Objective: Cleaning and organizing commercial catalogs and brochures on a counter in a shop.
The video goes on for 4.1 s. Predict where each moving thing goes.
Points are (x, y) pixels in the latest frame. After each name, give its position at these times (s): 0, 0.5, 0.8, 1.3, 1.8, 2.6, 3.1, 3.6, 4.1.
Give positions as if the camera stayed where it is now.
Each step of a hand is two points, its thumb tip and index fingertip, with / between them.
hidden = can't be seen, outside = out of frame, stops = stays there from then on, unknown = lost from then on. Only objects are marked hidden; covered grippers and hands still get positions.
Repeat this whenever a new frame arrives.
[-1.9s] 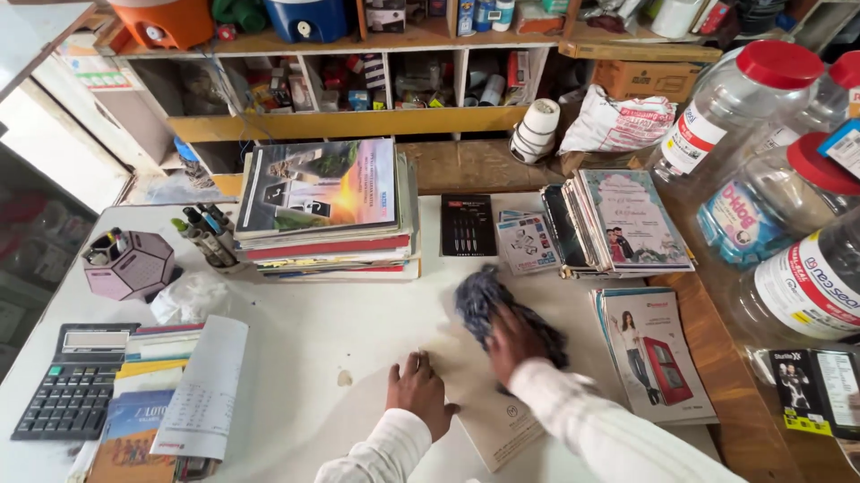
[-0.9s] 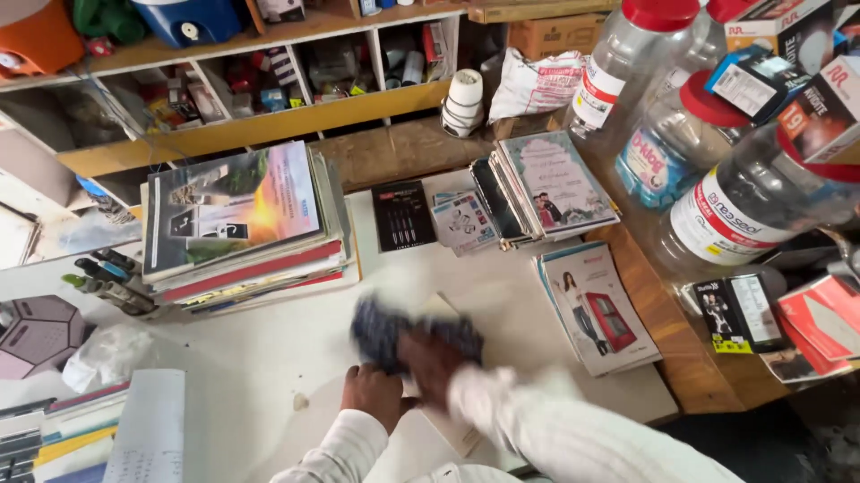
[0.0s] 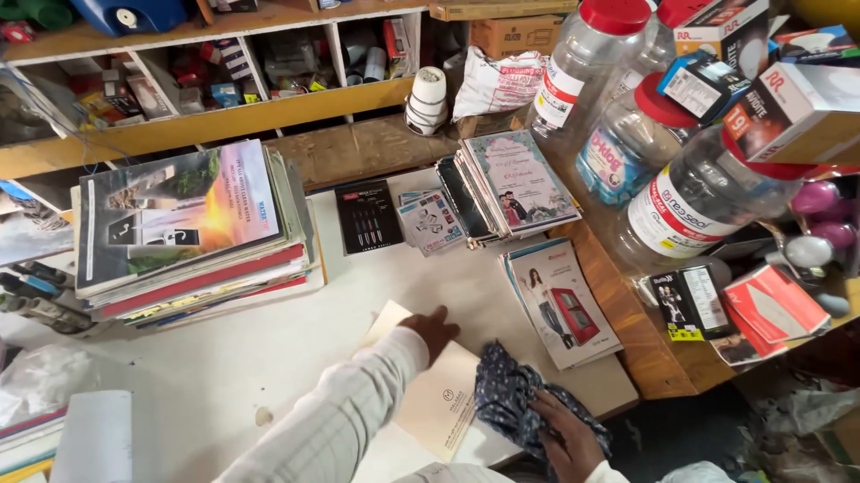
dark blue patterned cloth: (521, 400) (575, 394) (436, 389) (361, 325) (419, 408) (393, 333) (427, 416) (428, 336) (439, 347)
cream brochure with man in maroon sweater: (427, 380) (419, 380) (393, 369) (393, 397) (389, 385) (381, 402) (393, 385) (401, 384) (379, 390)
left hand: (432, 345)/(456, 326) (363, 369)/(379, 367) (382, 442)/(379, 433) (389, 464)/(389, 445) outside/(382, 464) (382, 475)/(385, 452) (352, 419)/(343, 390) (366, 399)/(352, 375) (344, 360)/(345, 346)
right hand: (548, 436)/(537, 404) (598, 389)/(585, 374) (449, 404)/(443, 384) (363, 390)/(344, 386) (414, 428)/(402, 409) (385, 383)/(372, 366) (426, 481)/(403, 462) (425, 371)/(412, 347) (404, 333)/(409, 323)

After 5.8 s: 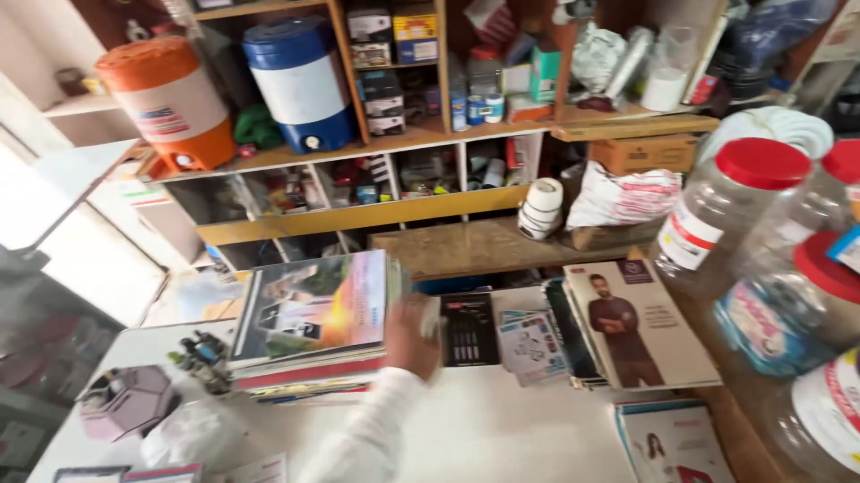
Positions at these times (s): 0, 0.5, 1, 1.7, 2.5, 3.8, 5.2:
dark blue patterned cloth: hidden hidden hidden (448, 461) outside outside outside
catalog with sunset cover and white back: (312, 306) (320, 296) (433, 477) outside outside outside outside
left hand: (441, 324)/(432, 304) (309, 335)/(320, 322) outside outside outside outside outside

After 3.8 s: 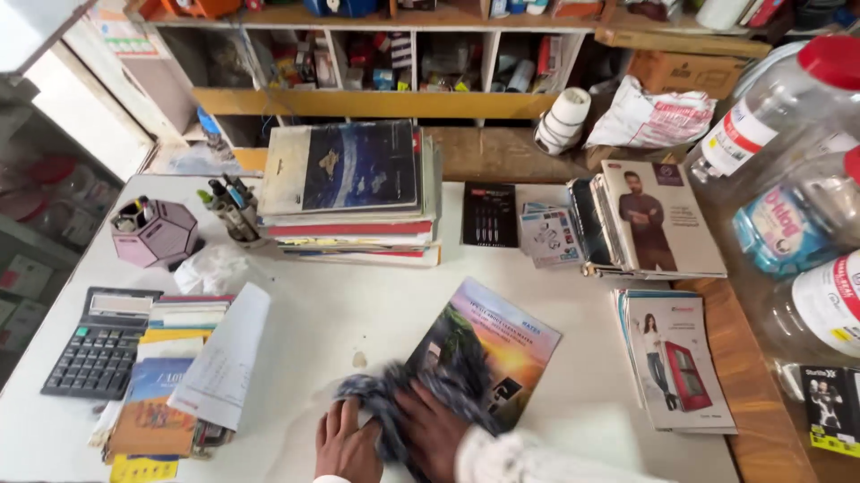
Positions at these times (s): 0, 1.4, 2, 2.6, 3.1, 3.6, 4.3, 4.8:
dark blue patterned cloth: (410, 409) (541, 372) (516, 363) (527, 391) (606, 347) (737, 240) stops
catalog with sunset cover and white back: (473, 365) (484, 374) (505, 377) (516, 351) (526, 327) stops
stack of brochures with woman and red product: (675, 360) (675, 360) (675, 360) (675, 360) (675, 360) (701, 350) (669, 380) (681, 351)
left hand: (371, 437)/(385, 405) (445, 456)/(447, 423) (446, 448)/(438, 433) unknown
right hand: (423, 436)/(414, 415) (532, 383)/(526, 352) (483, 375)/(480, 353) (468, 404)/(453, 372) (516, 397)/(518, 356) unknown

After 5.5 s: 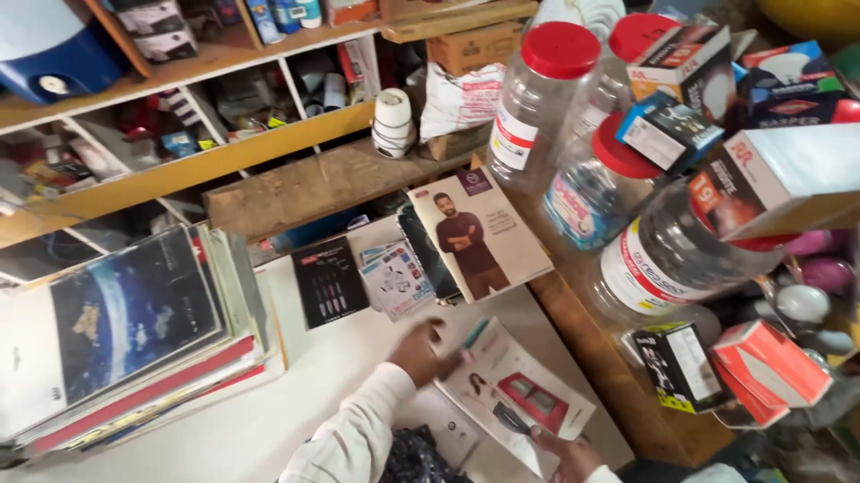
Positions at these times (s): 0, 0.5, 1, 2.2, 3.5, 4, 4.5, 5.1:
stack of brochures with woman and red product: (517, 396) (506, 397) (536, 396) hidden (556, 414) (556, 414) (558, 410) (551, 403)
bunch of small white and blue leaflets: (398, 279) (391, 294) (463, 367) hidden (533, 428) (667, 440) (634, 448) (617, 469)
small black pen brochure: (329, 282) (329, 282) (329, 282) (322, 281) outside (537, 452) (554, 426) (545, 421)
left hand: (460, 356)/(437, 327) (388, 287)/(379, 241) (446, 371)/(453, 345) (373, 308)/(356, 291) (355, 475)/(374, 470) (490, 428)/(504, 412) (520, 395)/(529, 375) (516, 407)/(528, 385)
right hand: (538, 435)/(538, 420) (526, 412)/(526, 402) (536, 426)/(533, 420) unknown

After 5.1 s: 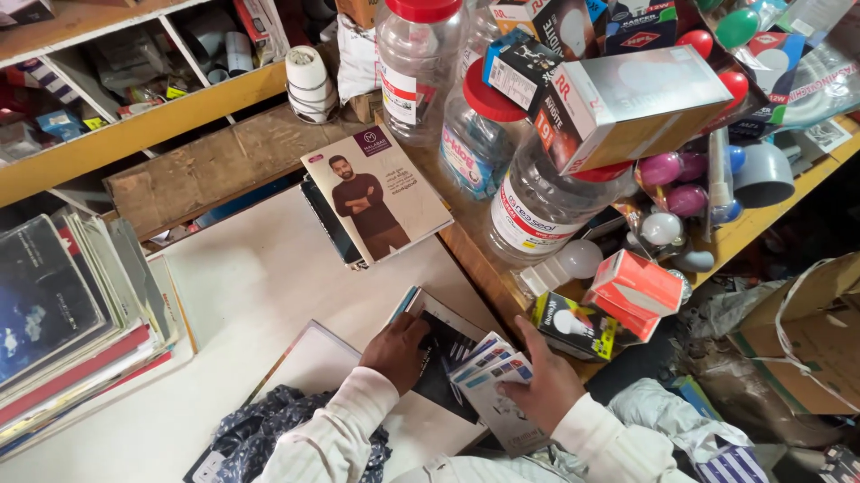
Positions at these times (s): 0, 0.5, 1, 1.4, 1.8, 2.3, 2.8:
bunch of small white and blue leaflets: (503, 392) (471, 391) (449, 360) (455, 363) (452, 364) (451, 362) (457, 365)
left hand: (415, 351)/(426, 329) (415, 343)/(419, 321) (429, 370)/(385, 300) (427, 370)/(387, 300) (429, 371)/(386, 301) (427, 370)/(389, 303) (427, 363)/(397, 316)
right hand: (501, 386)/(518, 311) (471, 389)/(475, 361) (459, 384)/(458, 344) (507, 377)/(529, 324) (517, 356)/(519, 315) (483, 390)/(507, 352) (467, 388)/(514, 352)

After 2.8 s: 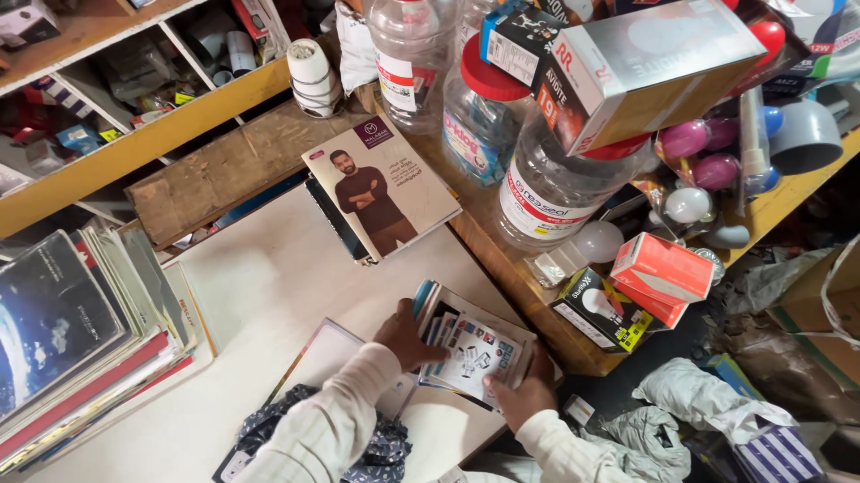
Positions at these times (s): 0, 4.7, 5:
cream brochure with man in maroon sweater: (382, 185) hidden (333, 314)
stack of brochures with woman and red product: (470, 346) (376, 194) (385, 189)
bunch of small white and blue leaflets: (477, 357) (385, 190) (395, 186)
left hand: (445, 357)/(413, 310) (349, 184)/(291, 203) (310, 315)/(292, 305)

